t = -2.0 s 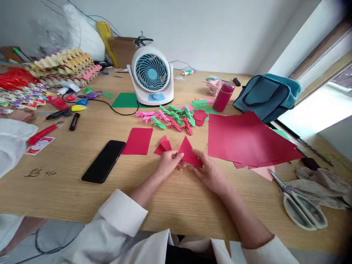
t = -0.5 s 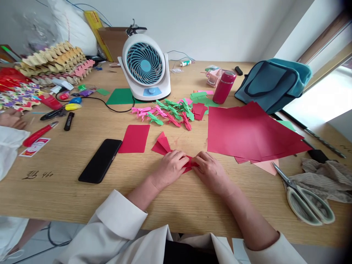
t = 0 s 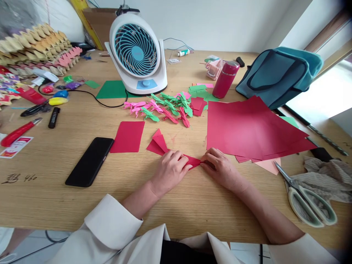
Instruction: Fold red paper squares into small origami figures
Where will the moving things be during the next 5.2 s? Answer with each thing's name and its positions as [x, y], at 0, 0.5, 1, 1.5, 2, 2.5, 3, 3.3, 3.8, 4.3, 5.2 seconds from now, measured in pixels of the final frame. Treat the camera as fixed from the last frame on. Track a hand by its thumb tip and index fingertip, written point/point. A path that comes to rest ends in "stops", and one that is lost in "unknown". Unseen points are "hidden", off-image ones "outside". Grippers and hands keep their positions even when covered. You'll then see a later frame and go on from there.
folded red paper triangle: [191, 162] [189, 162] [187, 162] [187, 162] [186, 162] [187, 161] [184, 158] stops
left hand: [190, 165]/[187, 164] [186, 160]/[186, 164] [183, 155]/[182, 157] [182, 155]/[181, 158] [182, 155]/[181, 158] [182, 157]/[185, 150] [188, 176]/[192, 162] [187, 176]/[192, 162] [187, 176]/[192, 161] [189, 176]/[193, 162] [188, 176]/[194, 164]
right hand: [203, 163]/[201, 165] [200, 162]/[200, 163] [198, 159]/[201, 163] [200, 161]/[197, 160] [200, 167]/[192, 160] [199, 167]/[192, 160] [199, 169]/[192, 161] [202, 174]/[195, 167] [204, 174]/[197, 161] [202, 170]/[197, 158] [203, 170]/[200, 157]

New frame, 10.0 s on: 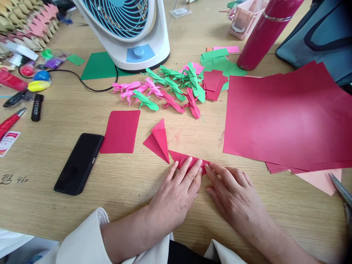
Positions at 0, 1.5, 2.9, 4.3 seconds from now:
left hand: [195, 193]/[201, 170] [180, 163]/[180, 164] [190, 186]/[198, 171] [193, 185]/[197, 166]

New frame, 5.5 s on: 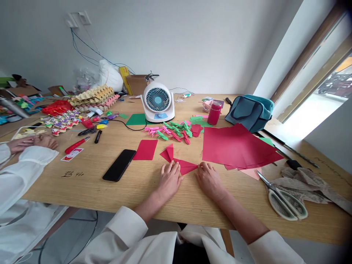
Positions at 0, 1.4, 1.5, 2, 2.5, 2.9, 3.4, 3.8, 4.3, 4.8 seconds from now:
folded red paper triangle: [185, 166] [187, 169] [187, 166] [186, 157] [189, 163] [192, 171] [193, 173] [190, 164] [188, 155] [188, 160]
left hand: [182, 176]/[181, 167] [184, 168]/[186, 165] [184, 165]/[185, 161] [188, 155]/[185, 158] [189, 158]/[181, 162] [192, 166]/[183, 168] [193, 169]/[184, 170] [190, 158]/[189, 161] [185, 151]/[188, 155] [183, 150]/[184, 153]
right hand: [197, 173]/[198, 170] [191, 164]/[194, 169] [193, 161]/[196, 168] [191, 157]/[194, 163] [190, 161]/[192, 166] [188, 160]/[193, 165] [194, 154]/[194, 159] [195, 156]/[193, 150] [193, 158]/[194, 160] [195, 158]/[194, 156]

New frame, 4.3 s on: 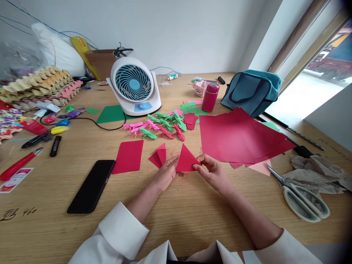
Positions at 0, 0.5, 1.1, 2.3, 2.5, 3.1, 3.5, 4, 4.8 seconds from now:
folded red paper triangle: [186, 161] [188, 168] [194, 167] [195, 170] [196, 171] [192, 166] [193, 163] [192, 164] [188, 156]
left hand: [183, 157]/[186, 160] [180, 157]/[181, 158] [190, 166]/[187, 170] [190, 168]/[188, 174] [190, 169]/[190, 174] [187, 163]/[185, 170] [184, 160]/[185, 159] [191, 166]/[183, 173] [186, 162]/[179, 170]
right hand: [194, 165]/[195, 166] [197, 166]/[195, 161] [196, 163]/[194, 156] [191, 166]/[190, 165] [192, 166]/[192, 166] [191, 167]/[194, 169] [198, 165]/[198, 168] [200, 166]/[192, 164] [194, 162]/[197, 168]

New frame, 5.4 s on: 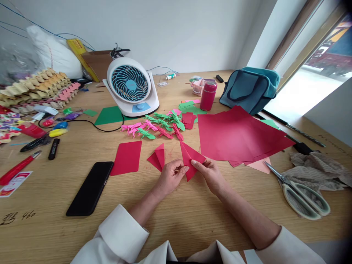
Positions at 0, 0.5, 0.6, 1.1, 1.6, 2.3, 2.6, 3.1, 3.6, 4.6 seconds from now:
folded red paper triangle: [190, 159] [193, 161] [193, 162] [195, 168] [199, 174] [192, 163] [188, 158] [187, 157] [187, 158] [186, 163]
left hand: [188, 166]/[181, 174] [190, 169]/[181, 176] [189, 169]/[182, 176] [191, 173]/[182, 179] [193, 179]/[184, 183] [190, 169]/[181, 176] [186, 164]/[179, 172] [185, 163]/[178, 170] [184, 161]/[180, 167] [183, 160]/[178, 166]
right hand: [192, 161]/[189, 162] [192, 161]/[192, 163] [192, 162]/[192, 161] [193, 162]/[197, 166] [197, 157]/[200, 161] [193, 160]/[192, 164] [190, 167]/[192, 171] [190, 165]/[197, 170] [190, 165]/[194, 171] [193, 167]/[188, 160]

